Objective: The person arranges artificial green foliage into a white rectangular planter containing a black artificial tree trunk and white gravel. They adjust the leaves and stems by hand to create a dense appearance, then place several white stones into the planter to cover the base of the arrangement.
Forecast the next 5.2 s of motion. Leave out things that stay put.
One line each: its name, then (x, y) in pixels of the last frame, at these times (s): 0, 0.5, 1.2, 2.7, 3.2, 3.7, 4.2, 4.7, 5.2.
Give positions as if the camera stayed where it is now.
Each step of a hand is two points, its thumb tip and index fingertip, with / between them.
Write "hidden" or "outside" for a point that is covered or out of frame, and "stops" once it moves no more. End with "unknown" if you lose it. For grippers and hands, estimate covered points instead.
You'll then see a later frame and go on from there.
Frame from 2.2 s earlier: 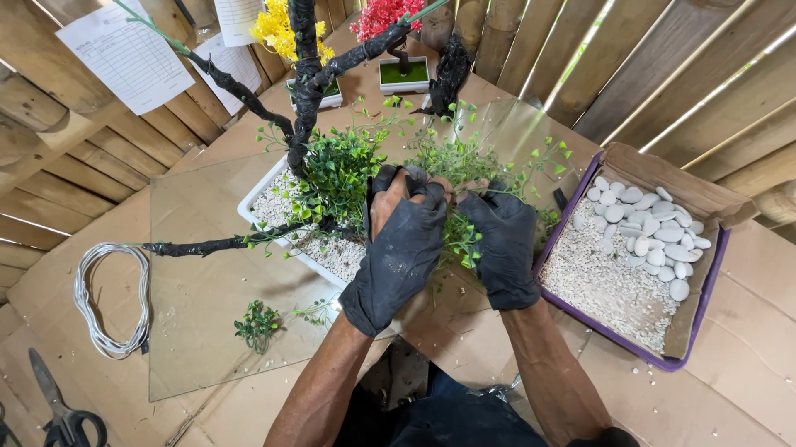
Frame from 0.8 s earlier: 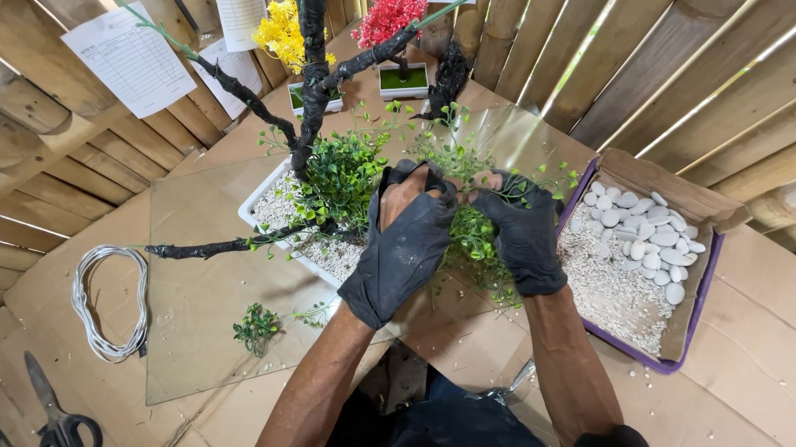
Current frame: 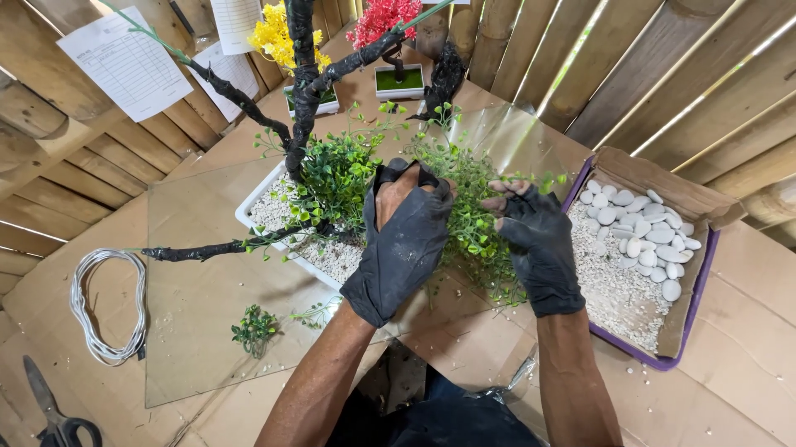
white planter with black artificial tree: (316, 220) (316, 220) (316, 220) (325, 229) (327, 228) (329, 228) stops
green artificial leaf sprig: (516, 183) (515, 160) (512, 199) (512, 199) (512, 199) (512, 199) (512, 199) (512, 199) hidden
left hand: (449, 203)/(442, 175) (449, 209)/(439, 175) (430, 210)/(417, 181) (353, 317)/(336, 280) (357, 322)/(337, 284) (356, 317)/(339, 282) (345, 315)/(334, 280) (261, 268)/(266, 260) (264, 210)/(246, 201)
right hand: (492, 225)/(509, 188) (500, 250)/(509, 211) (505, 280)/(510, 244) (376, 348)/(378, 306) (390, 332)/(382, 307) (389, 333)/(381, 306) (388, 332)/(390, 295) (389, 296)/(422, 253) (350, 276)/(411, 243)

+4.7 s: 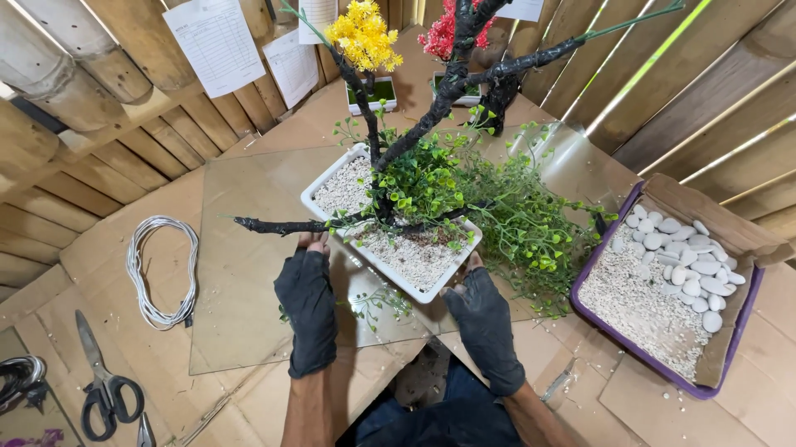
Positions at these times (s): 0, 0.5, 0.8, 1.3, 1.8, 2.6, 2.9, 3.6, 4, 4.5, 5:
left hand: (319, 249)/(324, 242) (323, 194)/(306, 184) (326, 196)/(305, 181) (321, 207)/(303, 197) (328, 236)/(319, 235) (361, 281)/(340, 266) (348, 276)/(332, 264) (343, 245)/(315, 228) (339, 244)/(311, 230) (345, 245)/(316, 232) (340, 245)/(306, 230)
right hand: (446, 289)/(476, 253) (416, 265)/(469, 242) (420, 268)/(470, 248) (441, 268)/(471, 236) (470, 258)/(480, 228) (491, 238)/(490, 204) (484, 237)/(483, 204) (486, 199)/(491, 193) (482, 203)/(487, 198) (478, 192)/(478, 189) (478, 195)/(477, 195)

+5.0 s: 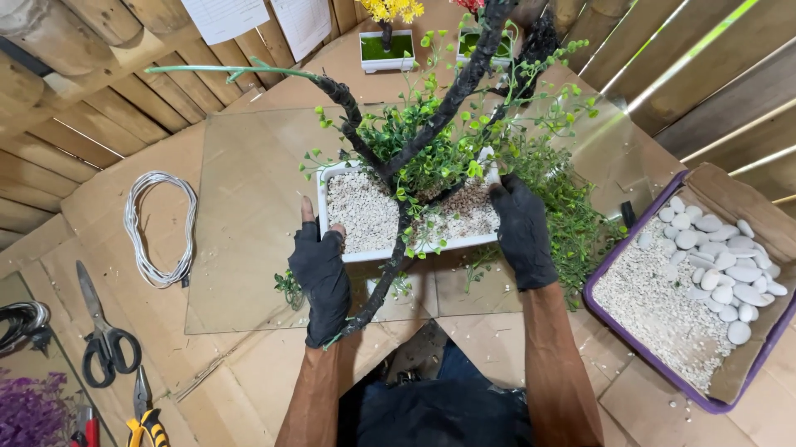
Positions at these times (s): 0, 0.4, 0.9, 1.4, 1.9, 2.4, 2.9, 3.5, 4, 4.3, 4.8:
left hand: (337, 221)/(303, 202) (341, 227)/(312, 211) (344, 224)/(318, 206) (344, 224)/(325, 206) (345, 222)/(326, 203) (344, 223)/(329, 206) (343, 224)/(330, 206) (342, 226)/(330, 208) (340, 229)/(328, 212) stops
right hand: (491, 180)/(490, 178) (491, 184)/(491, 185) (492, 184)/(492, 186) (492, 185)/(493, 185) (481, 182)/(487, 175) (482, 184)/(485, 178) (484, 179)/(487, 170) (489, 181)/(492, 172) (490, 180)/(492, 172) (494, 185)/(495, 177) (553, 212)/(556, 195)

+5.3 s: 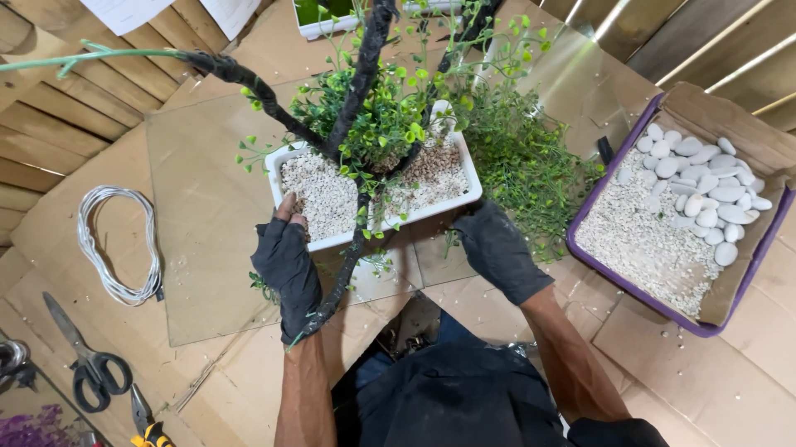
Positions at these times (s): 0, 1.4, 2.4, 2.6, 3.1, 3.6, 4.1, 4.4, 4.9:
green artificial leaf sprig: hidden (557, 169) (543, 181) (528, 180) (412, 199) (448, 149) (429, 193) (398, 184) (453, 130)
right hand: (452, 232)/(454, 215) (547, 197)/(565, 161) (508, 218)/(507, 220) (477, 222)/(482, 225) (405, 235)/(410, 221) (398, 194)/(407, 185) (399, 224)/(403, 209) (398, 210)/(402, 204) (412, 172)/(420, 166)

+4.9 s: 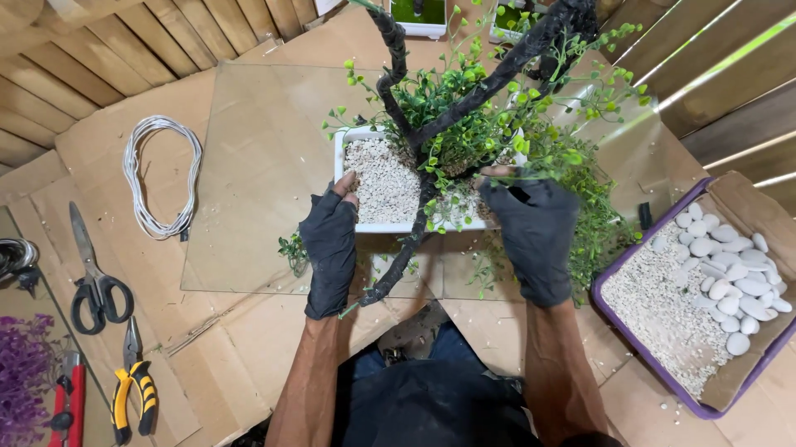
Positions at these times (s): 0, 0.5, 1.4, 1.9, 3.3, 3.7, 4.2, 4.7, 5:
green artificial leaf sprig: (541, 155) (500, 143) (503, 150) (491, 159) (491, 154) (486, 153) (484, 153) (482, 149) (479, 150)
left hand: (353, 195)/(344, 176) (342, 201)/(334, 177) (431, 185)/(420, 172) (387, 213)/(385, 188) (397, 197)/(404, 182) (396, 203)/(399, 183) (406, 202)/(403, 179) (417, 196)/(413, 174) (416, 196)/(416, 174)
right hand: (488, 184)/(497, 181) (456, 165)/(467, 197) (453, 166)/(469, 203) (463, 180)/(456, 162) (451, 175)/(451, 171) (434, 172)/(455, 178) (438, 178)/(446, 182) (433, 171)/(450, 183) (433, 178)/(444, 184)

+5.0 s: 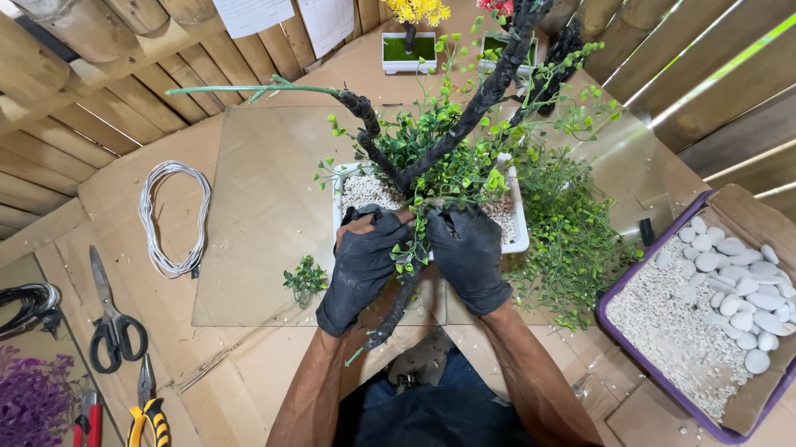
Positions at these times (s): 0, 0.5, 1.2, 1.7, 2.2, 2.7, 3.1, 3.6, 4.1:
green artificial leaf sprig: hidden hidden hidden hidden (548, 267) (566, 251) (578, 251) (579, 214) (503, 188)
left hand: (409, 228)/(408, 207) (395, 227)/(405, 204) (353, 203)/(389, 208) (368, 212)/(397, 211) (386, 228)/(399, 213) (395, 229)/(403, 218) (383, 223)/(398, 215) (408, 241)/(403, 220) (393, 242)/(399, 218)
right hand: (422, 211)/(434, 215) (438, 218)/(445, 216) (597, 253)/(598, 247) (485, 317)/(499, 315) (491, 310)/(498, 321) (533, 292)/(529, 269) (539, 285)/(535, 280) (521, 233)/(515, 236) (474, 211)/(471, 214)

